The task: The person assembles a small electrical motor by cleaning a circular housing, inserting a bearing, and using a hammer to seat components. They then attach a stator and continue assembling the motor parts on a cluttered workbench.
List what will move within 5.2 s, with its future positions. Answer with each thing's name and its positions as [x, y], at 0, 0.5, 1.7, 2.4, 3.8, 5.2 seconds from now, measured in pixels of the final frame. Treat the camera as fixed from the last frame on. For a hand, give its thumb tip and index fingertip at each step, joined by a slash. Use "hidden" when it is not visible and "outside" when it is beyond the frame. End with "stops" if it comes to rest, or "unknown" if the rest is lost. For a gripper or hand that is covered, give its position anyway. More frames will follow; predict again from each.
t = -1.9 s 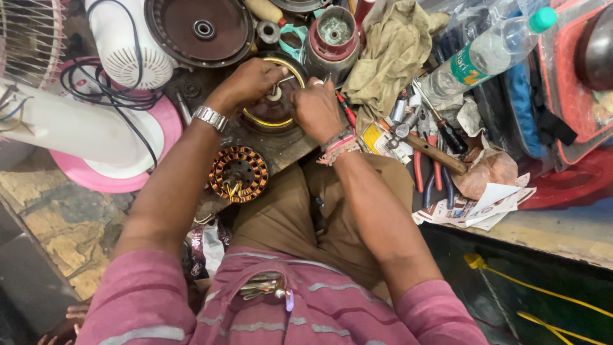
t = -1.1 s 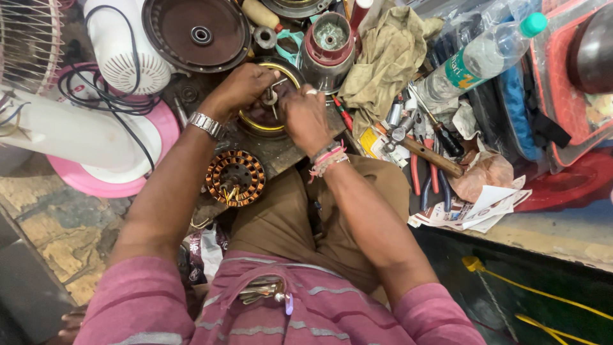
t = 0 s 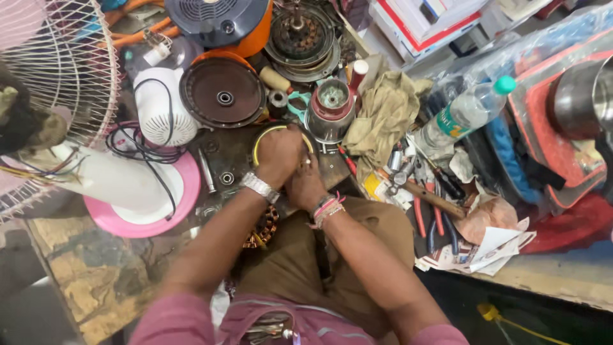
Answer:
round brown motor housing with gold ring: [283, 151] [285, 160] [292, 149] [295, 142] [287, 152] [298, 134]
beige cleaning rag: [385, 117] [385, 117] [385, 117] [385, 117] [304, 134] [322, 119]
left hand: [297, 139]/[291, 128] [286, 163]/[302, 151] [294, 156]/[291, 144] [298, 150]/[298, 138] [299, 148]/[309, 136] [318, 127]/[308, 118]
right hand: [284, 183]/[281, 155] [301, 196]/[284, 165] [295, 188]/[287, 159] [291, 187]/[289, 158] [288, 187]/[285, 154] [279, 162]/[292, 132]

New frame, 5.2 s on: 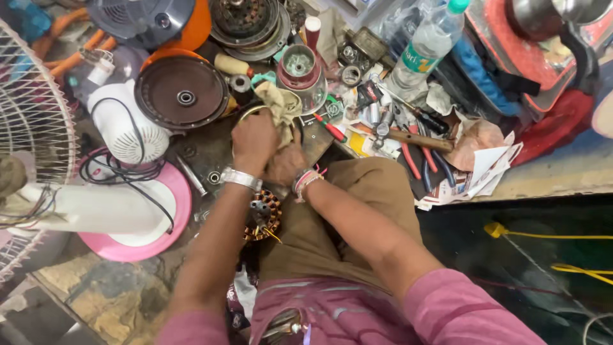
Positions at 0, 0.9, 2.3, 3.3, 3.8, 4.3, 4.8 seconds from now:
round brown motor housing with gold ring: [263, 132] [260, 154] [252, 153] [257, 143] [260, 139] [256, 141] [254, 139]
beige cleaning rag: [280, 110] [275, 157] [270, 161] [272, 100] [277, 109] [279, 141] [254, 156]
left hand: [277, 120]/[266, 115] [261, 146]/[261, 138] [251, 144]/[249, 138] [262, 130]/[255, 120] [269, 130]/[262, 124] [260, 134]/[257, 130] [245, 143]/[255, 132]
right hand: [254, 166]/[257, 133] [295, 176]/[273, 161] [279, 182]/[260, 156] [260, 186]/[265, 164] [261, 182]/[271, 159] [272, 179]/[259, 152] [277, 176]/[259, 154]

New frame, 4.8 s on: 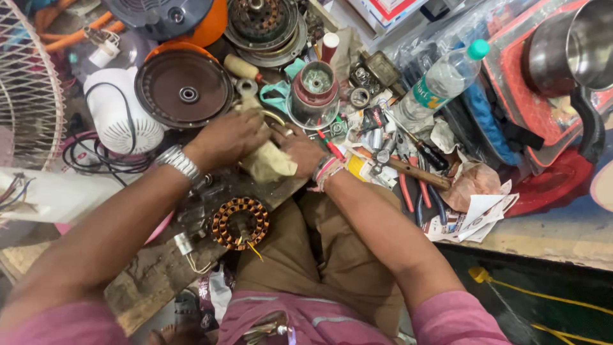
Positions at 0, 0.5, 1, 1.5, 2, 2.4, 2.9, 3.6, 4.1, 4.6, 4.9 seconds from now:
round brown motor housing with gold ring: [263, 137] [264, 141] [263, 148] [259, 143] stops
beige cleaning rag: [266, 156] [256, 130] [283, 131] [247, 128] [153, 169] [79, 266] [116, 270] [106, 285] stops
slim metal tool: hidden hidden hidden hidden [244, 122] [153, 254] [147, 254] stops
small steel ball bearing: hidden hidden hidden hidden hidden hidden hidden hidden [265, 133] [254, 142] [264, 159]
small clear plastic wrapper: hidden hidden hidden hidden hidden hidden hidden hidden [268, 131] [258, 139] [267, 160]
left hand: [256, 141]/[268, 132] [256, 141]/[271, 130] [288, 140]/[267, 129] [243, 138]/[237, 121] [159, 207]/[144, 182] [95, 290]/[63, 298] [138, 263]/[92, 266] [263, 181]/[253, 174] [255, 135]/[261, 138] [255, 138]/[257, 134] [265, 149]/[263, 151]
right hand: [279, 177]/[265, 153] [268, 183]/[258, 153] [271, 181]/[261, 152] [263, 174]/[260, 164] [245, 149]/[243, 139] [174, 275]/[174, 266] [291, 148]/[284, 131] [348, 130]/[343, 119] [263, 146]/[276, 144] [262, 150]/[268, 145] [269, 156]/[276, 156]

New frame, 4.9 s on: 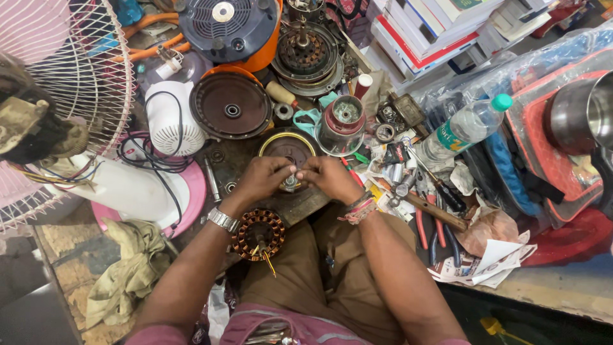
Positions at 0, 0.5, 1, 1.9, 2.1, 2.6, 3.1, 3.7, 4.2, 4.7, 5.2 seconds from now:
small steel ball bearing: [291, 177] [264, 153] [291, 161] [291, 159] [291, 159] [289, 161] stops
small clear plastic wrapper: [291, 179] [261, 187] [302, 158] [222, 174] stops
wooden-handled hammer: [432, 209] [432, 209] [432, 209] [423, 208] [416, 203] [335, 169] [315, 158] [316, 160] [305, 160] [300, 169] [402, 189]
left hand: [293, 169]/[290, 170] [258, 134]/[264, 147] [295, 138]/[292, 142] [297, 162]/[297, 153] [292, 168]/[289, 156] [286, 170]/[285, 166] [263, 165]/[246, 156] [265, 167]/[250, 152] [266, 164]/[253, 148] [268, 164]/[255, 147] [295, 177]/[286, 157]
right hand: [296, 175]/[301, 177] [264, 199]/[268, 193] [312, 157]/[318, 162] [426, 217]/[431, 202] [426, 213]/[429, 198] [340, 190]/[349, 174] [319, 187]/[333, 164] [314, 187]/[319, 157] [306, 188]/[309, 160] [307, 189]/[306, 160] [407, 208]/[408, 188]

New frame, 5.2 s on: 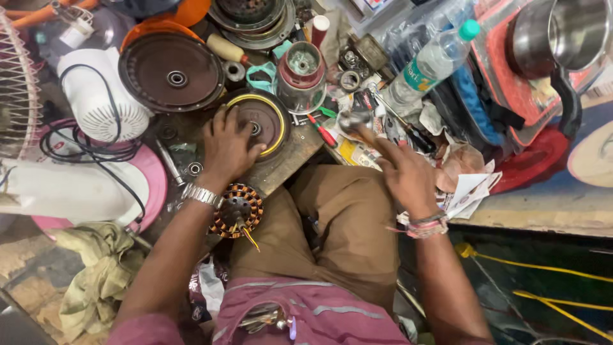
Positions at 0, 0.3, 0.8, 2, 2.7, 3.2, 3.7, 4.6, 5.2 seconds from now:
wooden-handled hammer: [375, 142] [407, 151] stops
small oil bottle with red nozzle: [226, 49] [226, 49] [222, 50] [282, 112] [272, 119] stops
left hand: [263, 145]/[251, 125] [272, 141]/[258, 125] [268, 61]/[265, 64] [258, 151]/[239, 122] [265, 162]/[247, 131] [265, 161]/[248, 133] [266, 162]/[250, 130] [267, 158]/[249, 129] [270, 155]/[251, 121]
right hand: [382, 161]/[381, 141] [404, 165]/[411, 140] [310, 144]/[303, 135] [287, 116]/[298, 89] [275, 124]/[285, 97] [273, 126]/[280, 101] stops

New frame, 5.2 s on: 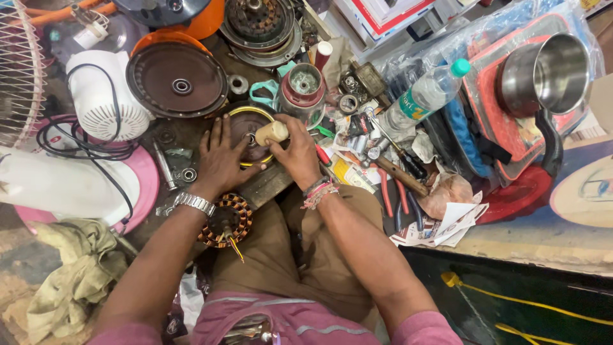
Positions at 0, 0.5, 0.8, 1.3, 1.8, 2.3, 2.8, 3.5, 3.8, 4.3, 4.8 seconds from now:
small oil bottle with red nozzle: [271, 133] [272, 133] [271, 134] [270, 133] [270, 133] [272, 129] [271, 134] [269, 135] [271, 135] [372, 103] [333, 107]
right hand: [270, 142]/[277, 117] [270, 140]/[277, 114] [269, 141]/[278, 115] [268, 141]/[277, 115] [267, 143]/[280, 115] [269, 138]/[278, 112] [269, 140]/[277, 115] [269, 144]/[277, 117] [269, 143]/[277, 117] [373, 114]/[383, 119] [335, 109]/[361, 91]

